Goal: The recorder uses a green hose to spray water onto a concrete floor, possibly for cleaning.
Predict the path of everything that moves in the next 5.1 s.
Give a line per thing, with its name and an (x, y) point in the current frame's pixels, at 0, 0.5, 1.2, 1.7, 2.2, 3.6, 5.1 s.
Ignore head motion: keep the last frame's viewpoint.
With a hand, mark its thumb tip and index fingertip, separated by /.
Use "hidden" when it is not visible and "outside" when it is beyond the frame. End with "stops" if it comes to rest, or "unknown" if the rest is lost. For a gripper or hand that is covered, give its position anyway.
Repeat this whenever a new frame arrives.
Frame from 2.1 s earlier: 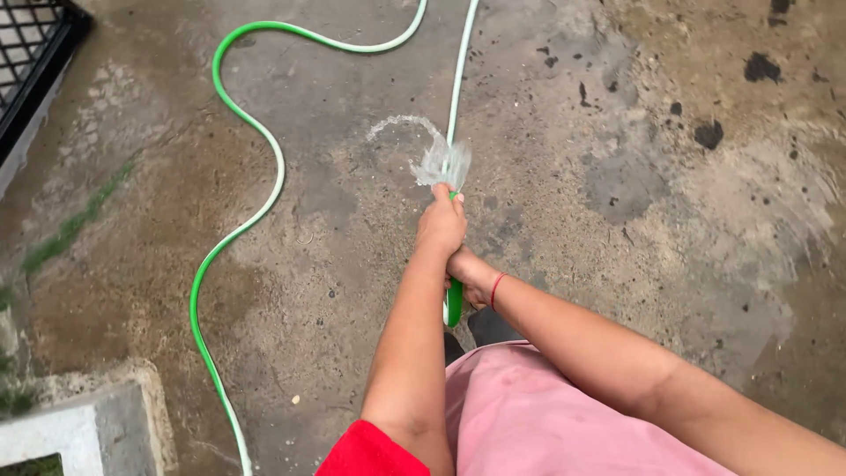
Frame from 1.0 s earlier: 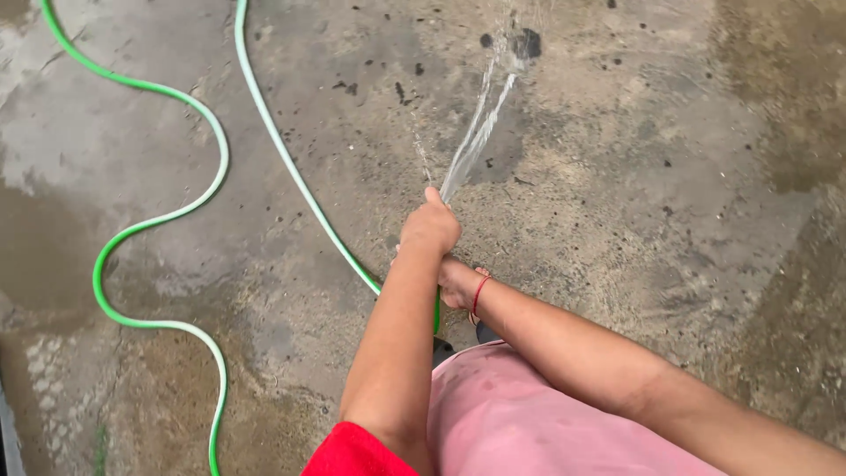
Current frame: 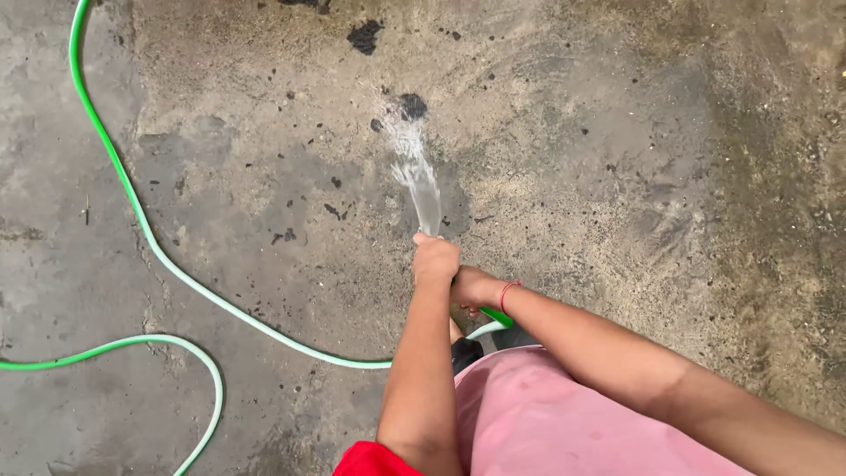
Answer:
green garden hose: (494, 317) (523, 236) (521, 158) (492, 121) (456, 84) outside outside
left hand: (441, 238)/(424, 242) (453, 171)/(440, 184) (476, 98)/(468, 112) (439, 59)/(433, 73) (389, 16)/(384, 32) outside outside
right hand: (434, 294)/(447, 300) (468, 221)/(483, 226) (506, 147)/(514, 154) (460, 103)/(470, 110) (408, 60)/(426, 69) outside outside

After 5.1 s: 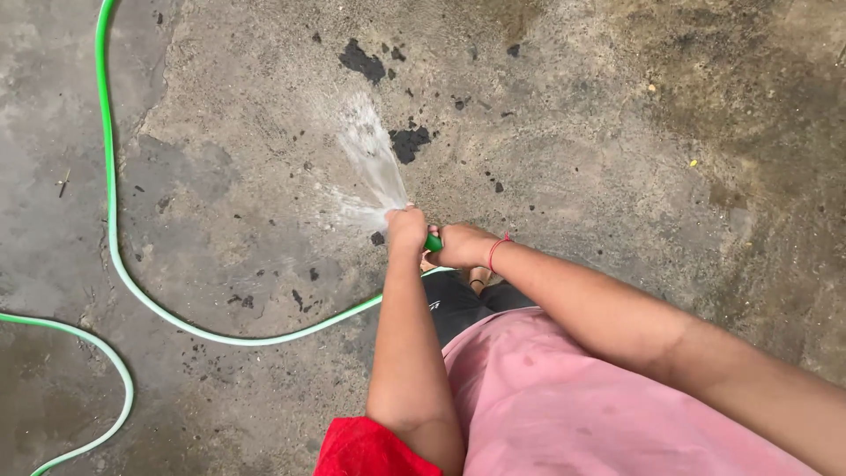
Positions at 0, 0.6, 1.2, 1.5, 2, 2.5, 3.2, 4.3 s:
green garden hose: (434, 245) (424, 260) (392, 212) (372, 206) (394, 145) (428, 123) (437, 92) (443, 98)
left hand: (412, 204)/(416, 213) (396, 220)/(396, 232) (379, 173)/(373, 183) (364, 164)/(366, 176) (372, 102)/(385, 119) (389, 75)/(413, 94) (392, 42)/(421, 62) (400, 54)/(425, 67)
right hand: (430, 260)/(442, 252) (418, 276)/(433, 267) (374, 230)/(394, 232) (356, 222)/(378, 226) (383, 170)/(391, 164) (422, 143)/(438, 142) (434, 116)/(447, 111) (442, 119)/(455, 118)

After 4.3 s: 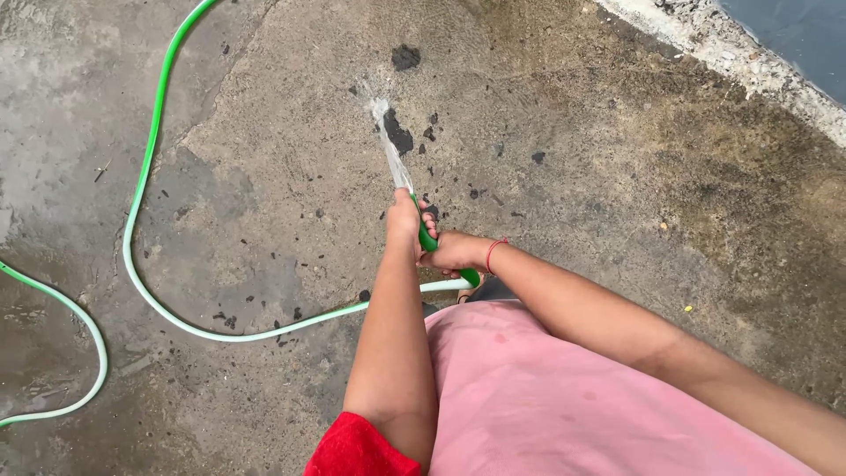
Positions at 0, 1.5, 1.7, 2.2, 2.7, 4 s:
green garden hose: (428, 242) (433, 395) (450, 414) (504, 408) (571, 381) (510, 395)
left hand: (401, 189)/(422, 206) (409, 337)/(426, 355) (425, 357)/(441, 377) (475, 351)/(493, 364) (540, 338)/(544, 342) (523, 393)/(538, 411)
right hand: (420, 265)/(432, 267) (429, 421)/(441, 414) (444, 446)/(464, 445) (500, 446)/(513, 447) (575, 416)/(585, 423) (468, 348)/(474, 328)

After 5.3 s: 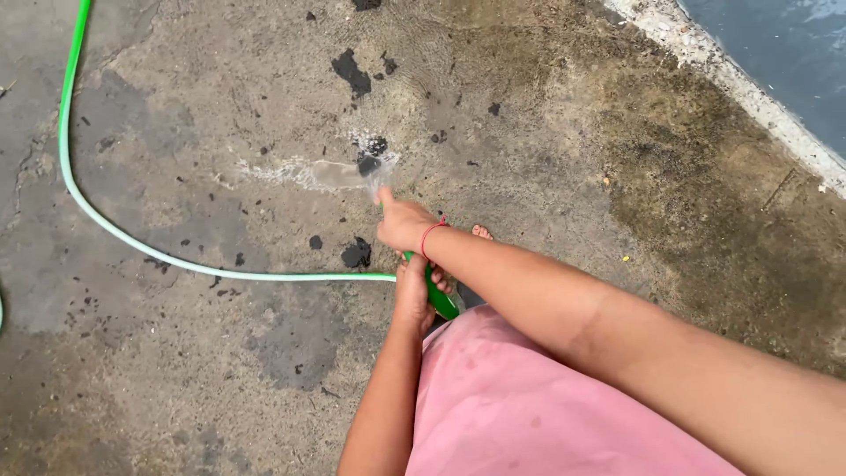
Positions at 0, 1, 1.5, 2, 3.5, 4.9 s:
green garden hose: (438, 294) (438, 302) (436, 306) (438, 307) (438, 312) (426, 349)
left hand: (429, 248)/(432, 264) (435, 246)/(436, 268) (435, 250)/(432, 261) (436, 252)/(432, 262) (436, 254)/(435, 273) (409, 290)/(416, 312)
right hand: (386, 225)/(381, 201) (406, 210)/(413, 189) (408, 212)/(418, 183) (403, 212)/(413, 187) (403, 233)/(403, 203) (380, 285)/(377, 242)

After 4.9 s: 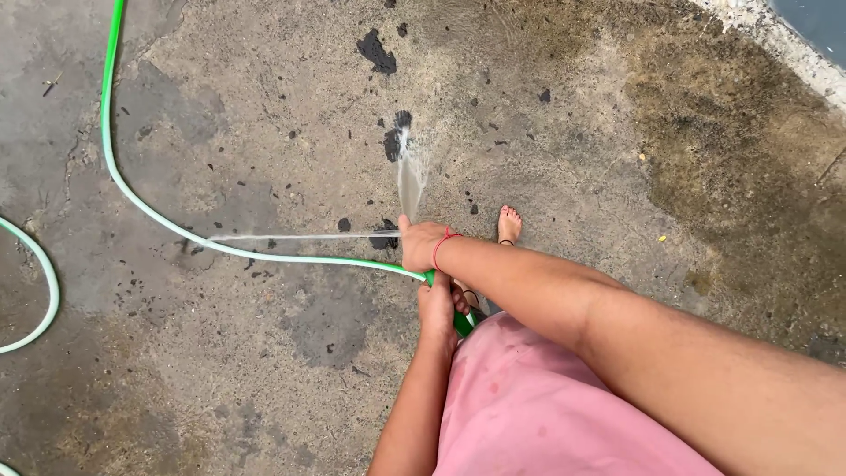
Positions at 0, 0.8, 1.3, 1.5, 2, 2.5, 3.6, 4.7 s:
green garden hose: (461, 321) (469, 337) (479, 351) (481, 351) (484, 347) (474, 318) (463, 243) (524, 96)
left hand: (444, 263)/(451, 284) (438, 281)/(454, 300) (441, 302)/(460, 304) (451, 301)/(470, 311) (457, 297)/(471, 307) (459, 263)/(467, 272) (451, 218)/(471, 228) (514, 76)/(530, 90)
right hand: (414, 258)/(410, 217) (413, 280)/(405, 247) (425, 307)/(408, 272) (426, 307)/(411, 268) (433, 292)/(423, 262) (433, 239)/(446, 213) (445, 186)/(463, 157) (501, 45)/(512, 22)

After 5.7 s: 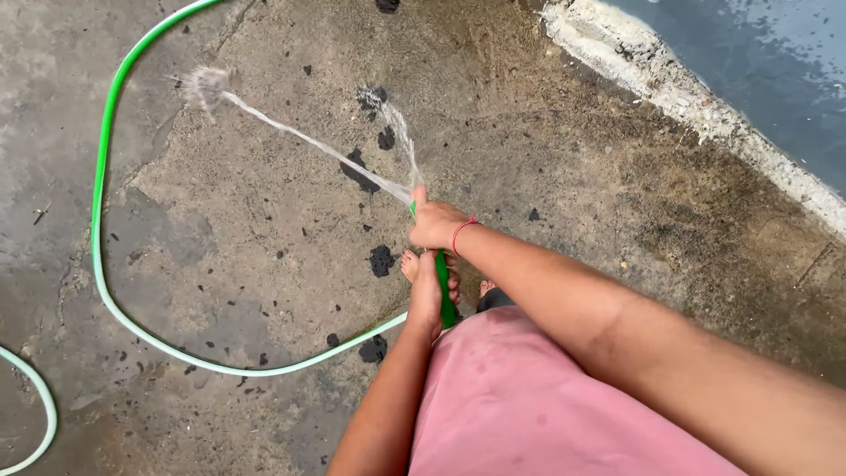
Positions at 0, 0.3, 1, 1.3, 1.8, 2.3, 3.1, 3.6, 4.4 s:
green garden hose: (443, 278) (414, 259) (386, 222) (397, 163) (433, 114) (447, 104) (443, 112) (435, 118) (439, 122)
left hand: (434, 252)/(453, 265) (403, 233)/(420, 242) (370, 201)/(388, 216) (397, 172)/(410, 186) (434, 118)/(443, 143) (453, 106)/(460, 129) (452, 106)/(467, 132) (443, 106)/(461, 130) (447, 113)/(465, 141)
right hand: (413, 229)/(423, 200) (382, 203)/(399, 176) (352, 151)/(356, 178) (378, 124)/(383, 147) (427, 66)/(425, 88) (424, 65)/(428, 83) (401, 95)/(419, 111) (385, 113)/(408, 124) (393, 110)/(412, 122)

